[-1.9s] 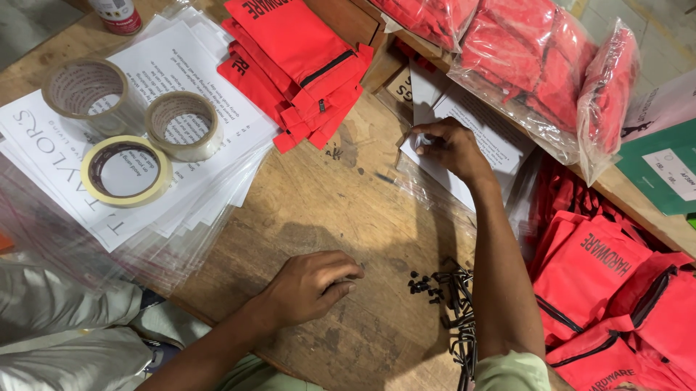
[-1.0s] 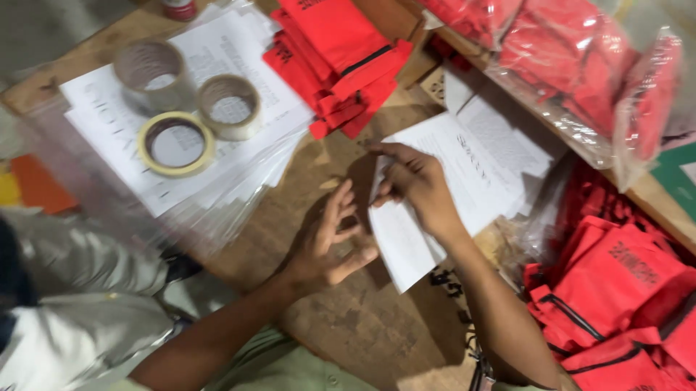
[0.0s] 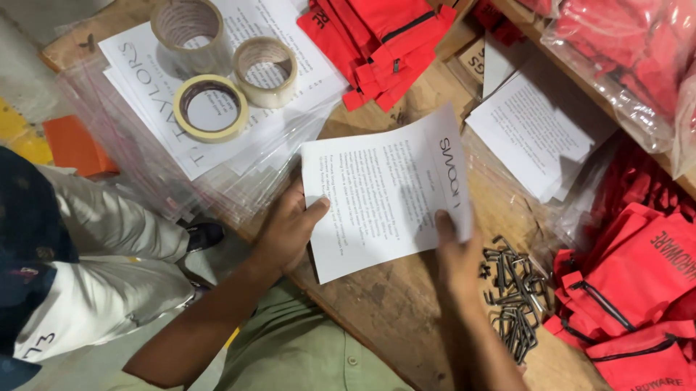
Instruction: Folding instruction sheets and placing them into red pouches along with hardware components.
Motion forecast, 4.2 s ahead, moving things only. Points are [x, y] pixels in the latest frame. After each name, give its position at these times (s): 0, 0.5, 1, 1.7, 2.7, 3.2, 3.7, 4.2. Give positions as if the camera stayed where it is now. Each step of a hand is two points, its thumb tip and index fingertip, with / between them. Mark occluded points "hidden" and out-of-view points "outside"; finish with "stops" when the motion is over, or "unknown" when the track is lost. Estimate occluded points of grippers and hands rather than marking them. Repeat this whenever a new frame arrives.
white printed instruction sheet: [386, 198] [363, 205] [362, 205] [358, 214] [354, 228] [357, 225] [408, 180] [366, 184]
left hand: [331, 200]/[339, 182] [326, 192]/[347, 183] [328, 192]/[343, 184] [332, 196]/[352, 195] [319, 227]/[349, 199] [322, 221]/[351, 197] [369, 203]/[392, 166] [361, 254]/[360, 230]
right hand: [436, 219]/[446, 190] [374, 263]/[352, 217] [377, 264]/[341, 224] [344, 292]/[356, 215] [370, 199]/[392, 163] [385, 323]/[408, 289] [421, 211]/[416, 198] [393, 224]/[395, 197]

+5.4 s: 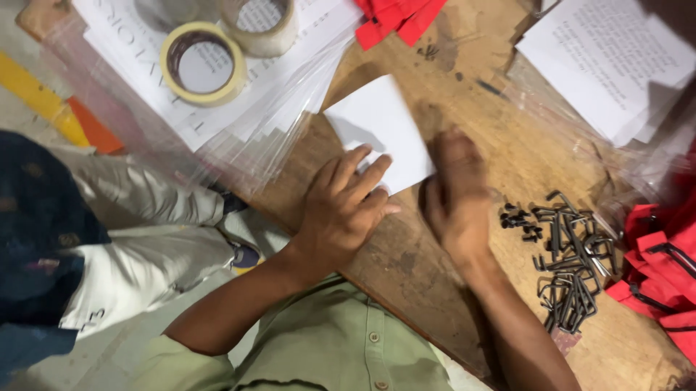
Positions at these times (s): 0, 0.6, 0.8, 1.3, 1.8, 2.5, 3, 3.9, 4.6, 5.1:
white printed instruction sheet: [378, 136] [375, 133] [376, 133] [386, 151] [366, 151] [372, 191] [362, 186] [359, 191] [316, 134] [317, 203]
red HARDWARE zip pouch: outside outside outside outside outside outside outside outside [620, 103] [325, 147]
left hand: [397, 211]/[383, 192] [391, 197]/[396, 187] [388, 200]/[391, 186] [382, 141]/[344, 136] [366, 135]/[349, 132] [381, 144]/[374, 90] [370, 137]/[377, 123] [365, 141]/[374, 122] [282, 86]/[286, 78] [306, 134]/[321, 117]
right hand: [436, 179]/[438, 139] [429, 193]/[432, 166] [430, 196]/[432, 170] [430, 196]/[436, 170] [387, 113]/[383, 64] [381, 149]/[385, 139] outside outside [539, 187]/[558, 152] [386, 204]/[414, 129]

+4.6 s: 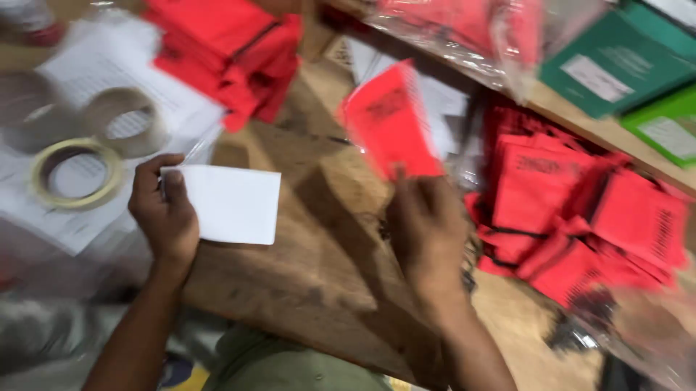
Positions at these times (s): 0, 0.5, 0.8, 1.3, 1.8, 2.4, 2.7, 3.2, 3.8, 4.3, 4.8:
white printed instruction sheet: [223, 204] [234, 259] [327, 227] [351, 244] [398, 222] [366, 220] [363, 219] [349, 237] [345, 251] [339, 248] [335, 238]
red HARDWARE zip pouch: [394, 128] [214, 202] [214, 202] [244, 177] [265, 174] [278, 192] [287, 189] [290, 192] [314, 185] [303, 201] [287, 204]
left hand: [180, 172]/[183, 164] [210, 204]/[218, 187] [314, 214]/[306, 172] [308, 228]/[305, 184] [302, 201]/[299, 184] [307, 213]/[300, 208] [311, 218]/[301, 218] [317, 209]/[313, 200] [328, 217]/[328, 209] [324, 239]/[329, 217] [313, 234]/[316, 211]
right hand: [400, 195]/[398, 167] [290, 240]/[296, 177] [340, 225]/[359, 178] [376, 242]/[385, 226] [406, 259]/[407, 239] [362, 247]/[369, 237] [357, 251]/[363, 237] [338, 262]/[334, 254] [337, 261]/[330, 254] [336, 260]/[348, 232] [346, 255]/[356, 235]

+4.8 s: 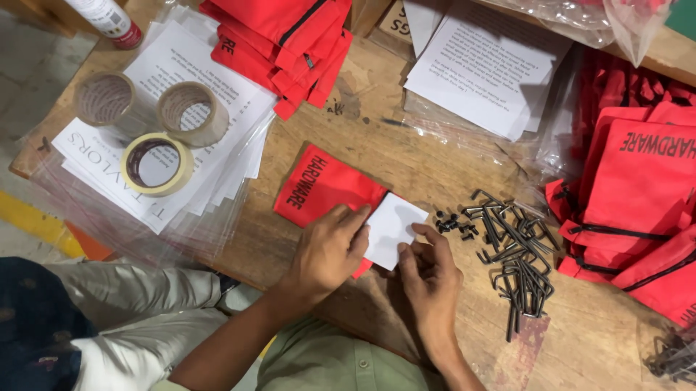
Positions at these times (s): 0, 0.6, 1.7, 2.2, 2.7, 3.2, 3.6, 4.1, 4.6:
red HARDWARE zip pouch: [332, 200] [346, 192] [350, 191] [348, 201] [350, 200] [317, 171] [317, 171] [306, 174] [304, 175]
metal hex key: hidden hidden hidden hidden hidden hidden hidden [491, 136] [353, 178]
left hand: [366, 227]/[368, 203] [371, 232]/[370, 202] [373, 238]/[372, 212] [375, 241]/[381, 207] [364, 213]/[375, 180] [392, 201]/[397, 173] [399, 197]/[417, 195] [344, 196]/[334, 175] [330, 190]/[330, 182]
right hand: [404, 248]/[415, 227] [411, 249]/[411, 236] [399, 258]/[393, 236] [380, 254]/[387, 207] [372, 243]/[386, 199] [492, 224]/[492, 210] [533, 195]/[534, 180] [499, 139]/[498, 136] [368, 172]/[364, 167]

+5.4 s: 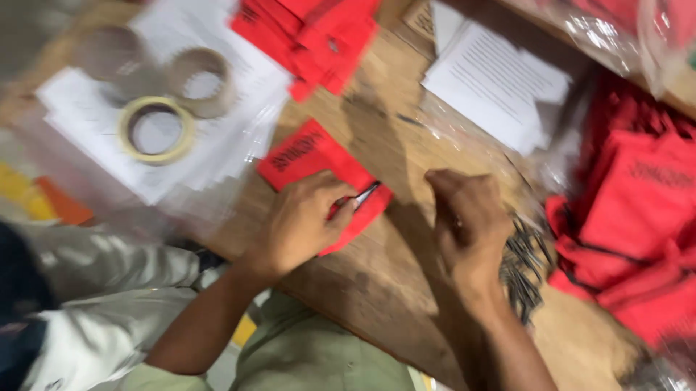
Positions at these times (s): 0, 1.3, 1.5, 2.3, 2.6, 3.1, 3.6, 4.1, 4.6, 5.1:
red HARDWARE zip pouch: [323, 179] [309, 183] stops
handful of small black screws: hidden [404, 229] [403, 227] [407, 223] [413, 227] [406, 222] [406, 224] [404, 220] [403, 215] [418, 237]
left hand: [351, 199]/[349, 188] [396, 186]/[437, 210] [391, 185]/[434, 208] [388, 184]/[435, 207] [393, 186]/[441, 209] [384, 183]/[434, 205] [385, 185]/[435, 206] [383, 182]/[431, 203] [384, 177]/[429, 196] [399, 194]/[444, 219]
right hand: [432, 200]/[429, 177] [482, 242]/[488, 228] [467, 248]/[477, 243] [476, 240]/[478, 231] [481, 224]/[491, 207] [472, 251]/[477, 243] [486, 229]/[492, 217] [473, 230]/[471, 212] [473, 220]/[474, 212] [472, 195]/[474, 181]

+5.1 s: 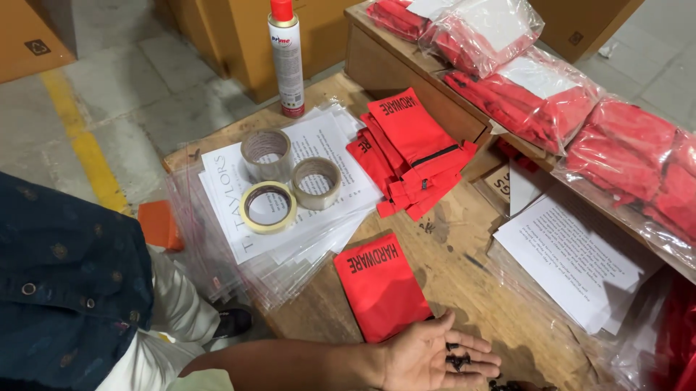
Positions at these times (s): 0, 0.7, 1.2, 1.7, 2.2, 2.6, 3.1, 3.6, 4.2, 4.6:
handful of small black screws: [457, 357] [443, 343] [446, 339] [447, 337] [444, 343] [445, 341] [438, 339] [443, 336] [444, 332] hidden
left hand: [449, 308]/[485, 349] [432, 296]/[473, 332] [430, 293]/[470, 327] [431, 290]/[470, 325] [431, 294]/[468, 330] [436, 291]/[472, 327] [430, 291]/[471, 327] [429, 288]/[471, 324] [430, 291]/[469, 320] outside
right hand: [517, 335]/[521, 321] [508, 370]/[506, 355] [515, 373]/[515, 355] [495, 374]/[498, 362] [509, 372]/[519, 363] [507, 352]/[514, 348] [451, 351]/[459, 325] [472, 359]/[473, 337] [514, 342]/[524, 317] [493, 386]/[455, 344]

